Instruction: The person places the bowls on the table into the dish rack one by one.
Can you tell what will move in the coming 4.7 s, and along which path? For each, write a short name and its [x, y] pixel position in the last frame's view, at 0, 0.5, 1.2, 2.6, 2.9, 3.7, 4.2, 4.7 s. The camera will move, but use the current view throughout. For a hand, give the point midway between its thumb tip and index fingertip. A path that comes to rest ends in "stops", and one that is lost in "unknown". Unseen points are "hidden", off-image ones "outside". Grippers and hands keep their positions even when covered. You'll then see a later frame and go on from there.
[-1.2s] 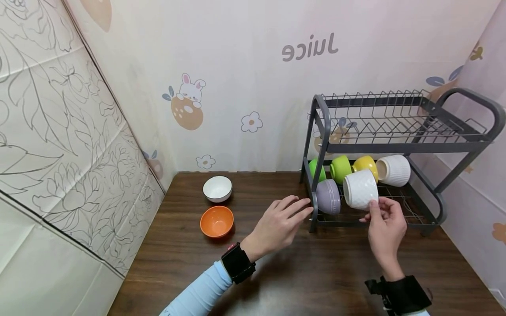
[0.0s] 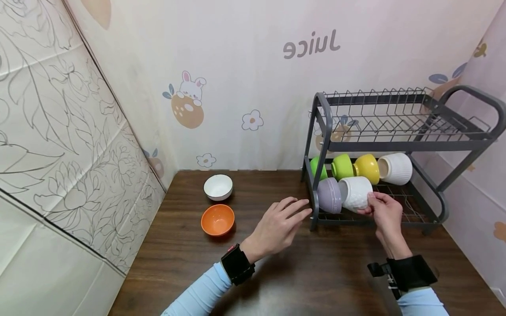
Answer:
orange bowl: [217, 220] [217, 220] [217, 220] [219, 218] [219, 218] [225, 210] [237, 210] [256, 209]
left hand: [315, 219] [315, 220] [315, 223] [233, 234] [232, 234] [233, 229] [245, 230] [264, 231]
right hand: [378, 195] [377, 193] [381, 196] [344, 219] [343, 221] [341, 222] [340, 223] [335, 225]

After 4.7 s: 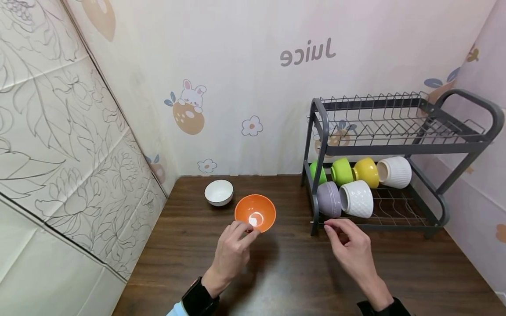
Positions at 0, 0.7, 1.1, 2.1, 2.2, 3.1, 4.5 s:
orange bowl: [255, 213] [283, 210] [293, 210] [315, 207] [318, 207] [369, 188] [384, 199]
left hand: [264, 235] [292, 233] [303, 233] [321, 229] stops
right hand: [335, 228] [329, 229] [320, 233] [329, 232] [332, 231] [394, 206] [406, 199]

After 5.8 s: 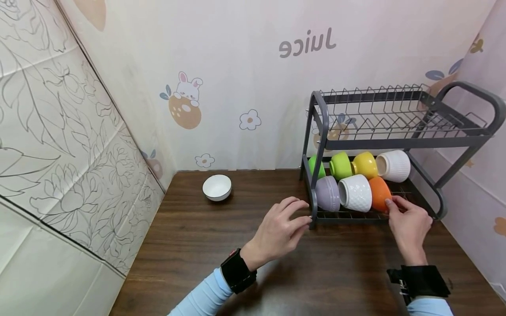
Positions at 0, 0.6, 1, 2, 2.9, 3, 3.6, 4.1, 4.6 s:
smooth white bowl with dark rim: [217, 188] [217, 188] [217, 188] [218, 186] [227, 186] [229, 187] [239, 187] [249, 189] [258, 191]
left hand: [318, 226] [303, 242] [276, 219] [227, 198] [235, 198] [237, 199] [245, 202] [255, 205] [263, 208]
right hand: [401, 198] [339, 224] [316, 239] [314, 236] stops

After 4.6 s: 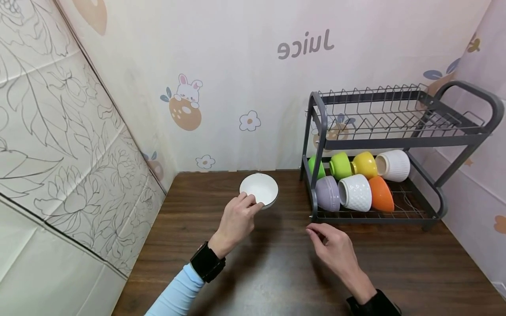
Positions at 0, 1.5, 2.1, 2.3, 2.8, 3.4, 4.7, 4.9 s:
smooth white bowl with dark rim: [259, 190] [290, 201] [309, 200] [320, 196] [342, 190] [371, 175] [409, 184] [409, 186]
left hand: [263, 209] [296, 220] [306, 215] stops
right hand: [317, 233] [309, 221] [325, 221] [337, 219] [359, 211] [394, 195] [436, 187] [435, 189]

